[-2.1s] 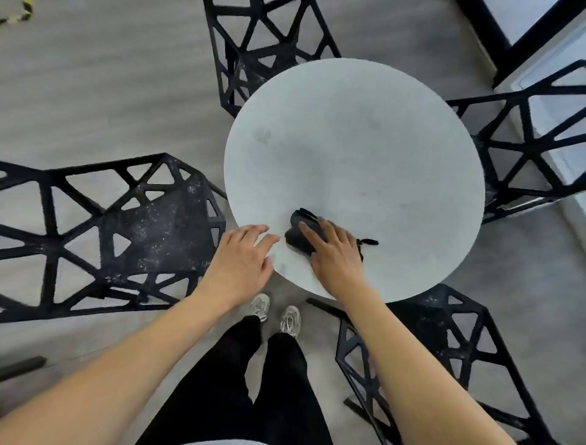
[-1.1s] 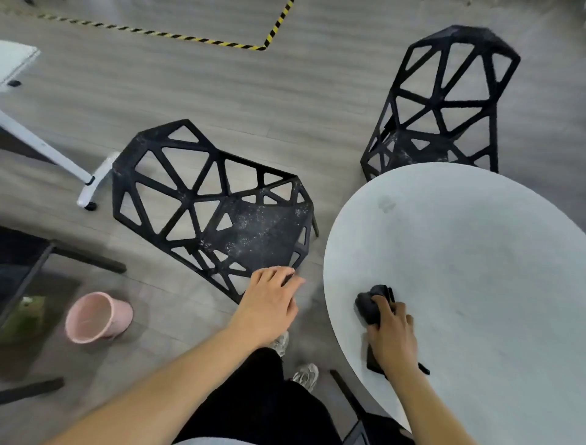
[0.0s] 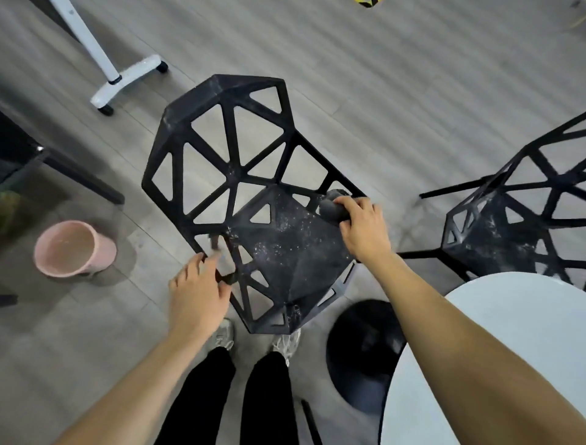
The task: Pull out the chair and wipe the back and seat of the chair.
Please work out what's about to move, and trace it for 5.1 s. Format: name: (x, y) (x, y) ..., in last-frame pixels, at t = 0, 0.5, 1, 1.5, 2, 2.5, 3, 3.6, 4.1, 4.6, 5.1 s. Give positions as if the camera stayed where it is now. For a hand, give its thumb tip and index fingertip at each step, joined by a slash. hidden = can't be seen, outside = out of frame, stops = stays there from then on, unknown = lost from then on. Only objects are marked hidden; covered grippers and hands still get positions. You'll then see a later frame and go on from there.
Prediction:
dark gray cloth: (335, 207) (330, 177) (342, 191) (343, 238) (320, 254) (347, 109) (250, 64) (272, 64) (352, 99) (351, 102) (275, 59)
black geometric lattice chair: (255, 206) (252, 207) (267, 203) (283, 200) (277, 208) (274, 204) (270, 201) (274, 204) stops
left hand: (220, 287)/(216, 259) (225, 264)/(199, 247) (237, 249)/(209, 232) (224, 207)/(207, 179) (207, 192)/(201, 163) (243, 79)/(253, 77) (242, 80)/(249, 90) stops
right hand: (348, 222)/(339, 201) (337, 185)/(334, 169) (349, 195)/(348, 183) (344, 242)/(351, 235) (320, 260)/(332, 252) (346, 132)/(368, 99) (259, 83)/(260, 60) (283, 88)/(286, 59) (343, 114)/(361, 98) (352, 121)/(366, 97) (279, 69)/(290, 63)

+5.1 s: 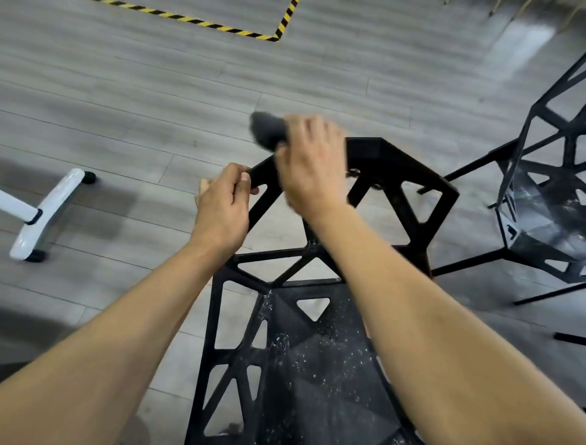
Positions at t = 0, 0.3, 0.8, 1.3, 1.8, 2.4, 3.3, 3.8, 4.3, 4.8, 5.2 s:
dark gray cloth: (273, 134) (270, 139) (390, 144) (294, 135) (206, 228) (225, 244) (290, 182) (307, 240) (307, 272) (306, 247) (375, 168)
left hand: (239, 173)/(254, 182) (241, 173)/(256, 181) (213, 208)/(224, 206) (213, 233)/(228, 237) (198, 262)/(220, 241) (198, 260)/(219, 276) (249, 265)/(238, 232) (246, 265)/(240, 231) (244, 264)/(243, 233) (254, 270)/(250, 243) (283, 256)/(282, 254)
right hand: (285, 145)/(293, 131) (287, 146)/(294, 131) (408, 140)/(414, 143) (303, 161)/(304, 126) (239, 238)/(215, 227) (249, 259)/(233, 244) (311, 206)/(305, 181) (326, 255)/(319, 235) (325, 276)/(319, 257) (316, 260)/(312, 244) (389, 188)/(396, 153)

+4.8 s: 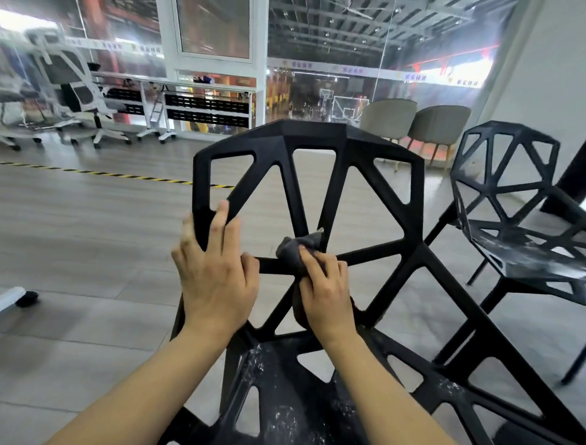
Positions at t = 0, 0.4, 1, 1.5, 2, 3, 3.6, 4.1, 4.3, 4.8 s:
dark gray cloth: (298, 256) (347, 134) (352, 140) (328, 208) (324, 192) (411, 221) (340, 242) (322, 204) (311, 238) (300, 259)
left hand: (241, 254)/(236, 220) (272, 275)/(271, 271) (266, 275)/(271, 272) (270, 269)/(273, 268) (272, 266)/(273, 267) (278, 260)/(273, 268) (275, 260)/(272, 266) (274, 263)/(272, 266) (275, 264)/(275, 267) (211, 288)/(217, 247)
right hand: (312, 274)/(304, 248) (364, 147)/(360, 116) (373, 154)/(369, 123) (348, 217)/(339, 192) (341, 202)/(333, 177) (429, 219)/(441, 196) (358, 245)/(349, 224) (334, 216)/(330, 189) (326, 255)/(315, 228) (311, 254)/(308, 227)

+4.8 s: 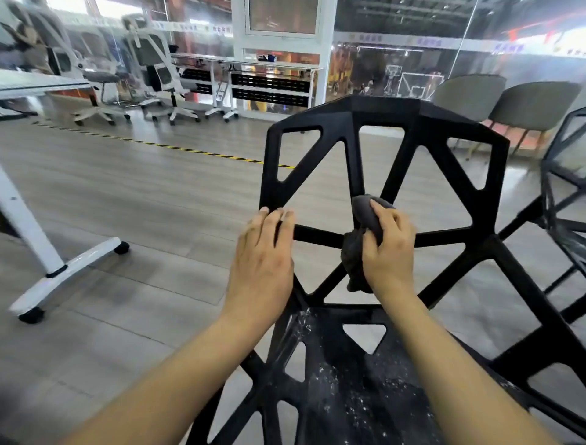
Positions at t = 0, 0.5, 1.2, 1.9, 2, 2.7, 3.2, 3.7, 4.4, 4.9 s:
dark gray cloth: (361, 235) (262, 270) (258, 256) (380, 216) (371, 216) (365, 268) (390, 270) (439, 250) (464, 226) (410, 277)
left hand: (280, 249)/(287, 214) (232, 305)/(255, 277) (239, 294)/(233, 257) (302, 238)/(309, 217) (303, 238)/(306, 226) (309, 236)/(309, 227) (312, 237)/(309, 226) (318, 237)/(310, 228) (367, 229)/(358, 201) (367, 227)/(359, 197)
right hand: (372, 231)/(373, 204) (279, 281)/(267, 246) (278, 261)/(263, 233) (387, 222)/(392, 202) (373, 232)/(379, 213) (380, 270)/(371, 256) (408, 270)/(398, 256) (463, 245)/(458, 222) (482, 238)/(475, 220) (412, 297)/(415, 284)

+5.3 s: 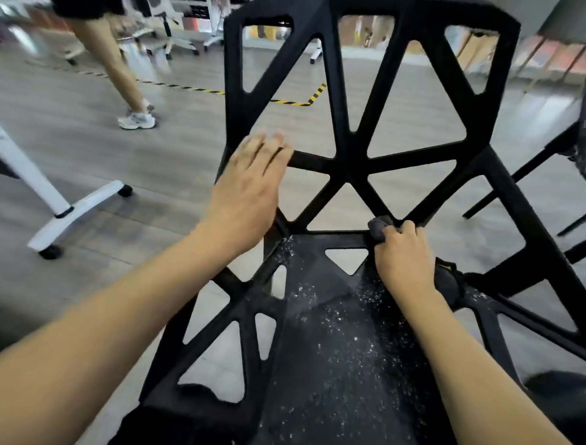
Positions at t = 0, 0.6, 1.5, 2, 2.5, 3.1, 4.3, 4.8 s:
dark gray cloth: (384, 230) (291, 225) (277, 259) (299, 234) (311, 247) (260, 296) (196, 282) (265, 263)
left hand: (266, 184)/(281, 142) (210, 250)/(217, 219) (204, 251)/(212, 228) (200, 259)/(203, 220) (197, 260)/(200, 220) (200, 255)/(203, 220) (166, 357)/(178, 311) (175, 295)/(189, 257)
right hand: (388, 250)/(392, 244) (301, 238)/(297, 216) (277, 266)/(288, 261) (307, 234)/(301, 225) (315, 240)/(310, 226) (273, 296)/(258, 273) (214, 295)/(210, 265) (274, 278)/(267, 249)

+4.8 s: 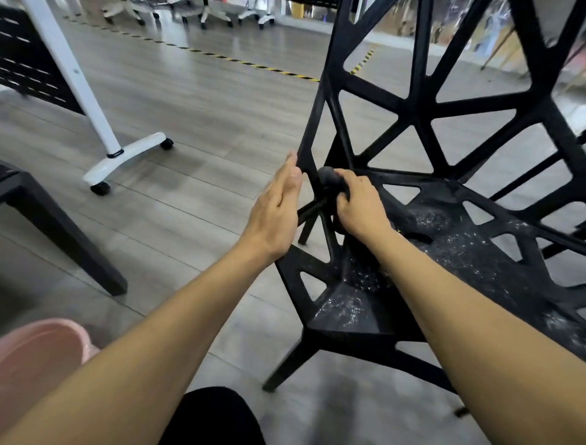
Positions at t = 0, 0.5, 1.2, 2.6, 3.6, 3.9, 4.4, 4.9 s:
dark gray cloth: (333, 184) (338, 211) (333, 232) (296, 234) (305, 235) (441, 264) (398, 263) (378, 271)
left hand: (294, 169)/(293, 151) (296, 167)/(297, 148) (283, 168)/(292, 135) (278, 164)/(292, 154) (282, 164)/(287, 157) (282, 159)/(283, 151) (360, 223)/(366, 203) (357, 243)/(364, 226)
right hand: (342, 196)/(336, 173) (353, 215)/(335, 194) (341, 232)/(334, 207) (299, 204)/(292, 191) (317, 248)/(322, 228) (462, 252)/(460, 243) (411, 260)/(398, 236) (388, 275)/(376, 250)

